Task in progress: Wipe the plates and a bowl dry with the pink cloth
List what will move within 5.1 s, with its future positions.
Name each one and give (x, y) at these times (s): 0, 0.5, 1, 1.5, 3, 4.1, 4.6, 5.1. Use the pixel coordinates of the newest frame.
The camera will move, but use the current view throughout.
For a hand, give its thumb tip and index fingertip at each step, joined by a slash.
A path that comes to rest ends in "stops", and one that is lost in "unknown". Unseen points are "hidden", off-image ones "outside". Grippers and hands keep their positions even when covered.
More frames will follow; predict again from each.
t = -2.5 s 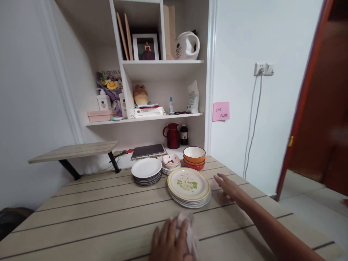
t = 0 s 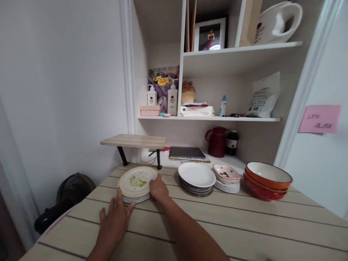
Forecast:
plain white plate: (197, 175) (197, 175) (195, 174) (195, 177) (153, 186) (134, 183) stops
stack of dark-rimmed plates: (196, 188) (196, 188) (196, 188) (196, 188) (196, 188) (196, 188) (196, 180) (193, 186)
left hand: (130, 204)/(119, 191) (127, 199)/(119, 189) (127, 199)/(121, 186) (126, 203)/(123, 190) (122, 208)/(123, 191) (147, 207)/(154, 207) (182, 166)/(186, 170) (187, 183)/(183, 180)
right hand: (150, 180)/(155, 177) (162, 195)/(159, 201) (205, 190)/(200, 185) (203, 190)/(195, 186) (157, 198)/(150, 199) (230, 185)/(226, 191) (215, 177)/(212, 187) (207, 190)/(207, 193)

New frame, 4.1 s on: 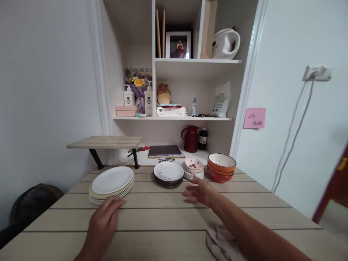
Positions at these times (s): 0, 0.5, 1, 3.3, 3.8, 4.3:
stack of dark-rimmed plates: (169, 174) (169, 174) (167, 180) hidden (116, 175) (108, 177)
left hand: (117, 205)/(125, 204) (156, 164)/(161, 167) (159, 178)/(156, 176) (81, 170)/(82, 169) (102, 181)/(103, 175) (86, 177)/(98, 173)
right hand: (193, 175)/(190, 181) (184, 170)/(181, 179) (176, 182)/(177, 184) unknown

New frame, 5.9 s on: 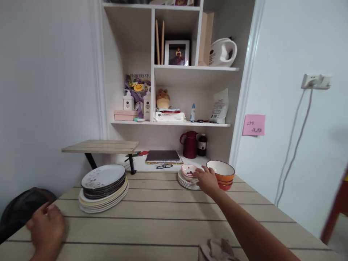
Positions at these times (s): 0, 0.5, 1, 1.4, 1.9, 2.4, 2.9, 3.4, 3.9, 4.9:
small pink patterned dishes: (189, 172) (187, 172) (187, 172) (188, 176) (188, 168) (166, 187) (162, 192) (134, 174) (111, 171) (102, 170)
right hand: (198, 179)/(192, 176) (195, 180)/(192, 179) (193, 176)/(192, 175) (194, 179)/(195, 180) (195, 175)/(192, 176) (172, 194)/(172, 194) (166, 206)/(165, 201) (136, 187)/(138, 184) (114, 178)/(114, 176) (180, 170)/(182, 163)

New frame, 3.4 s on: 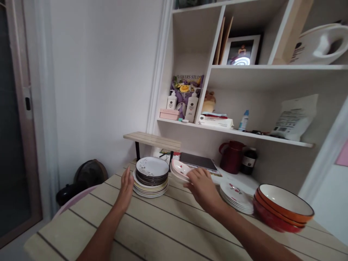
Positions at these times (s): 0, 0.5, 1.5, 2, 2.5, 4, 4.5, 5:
small pink patterned dishes: (181, 171) (158, 162) (152, 159) stops
stack of white plates with red flowers: (237, 197) (237, 197) (237, 197) (232, 195) (201, 213) (158, 219) stops
stack of orange and red bowls: (282, 208) (282, 208) (282, 208) (282, 208) (282, 208) (282, 208) (273, 201) (215, 192)
right hand: (185, 184)/(186, 183) (161, 169)/(161, 167) (227, 182)/(231, 174) (223, 184)/(227, 184) (191, 190)/(194, 193) (291, 199)/(297, 197) (282, 209)/(284, 209) (225, 197)/(221, 194)

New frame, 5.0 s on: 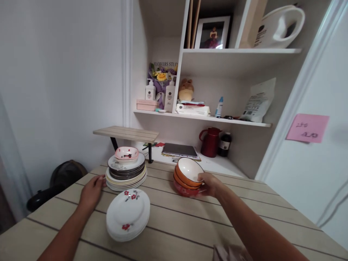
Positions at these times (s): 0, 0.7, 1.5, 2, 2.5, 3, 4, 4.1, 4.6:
stack of orange and red bowls: (188, 177) (156, 174) stops
right hand: (197, 181)/(195, 178) (165, 169)/(164, 176) (238, 212)/(236, 210) (233, 206)/(222, 236) (242, 206)/(234, 231) (237, 210)/(232, 235) (235, 209)/(229, 233) (234, 209)/(229, 233) (238, 210)/(237, 234)

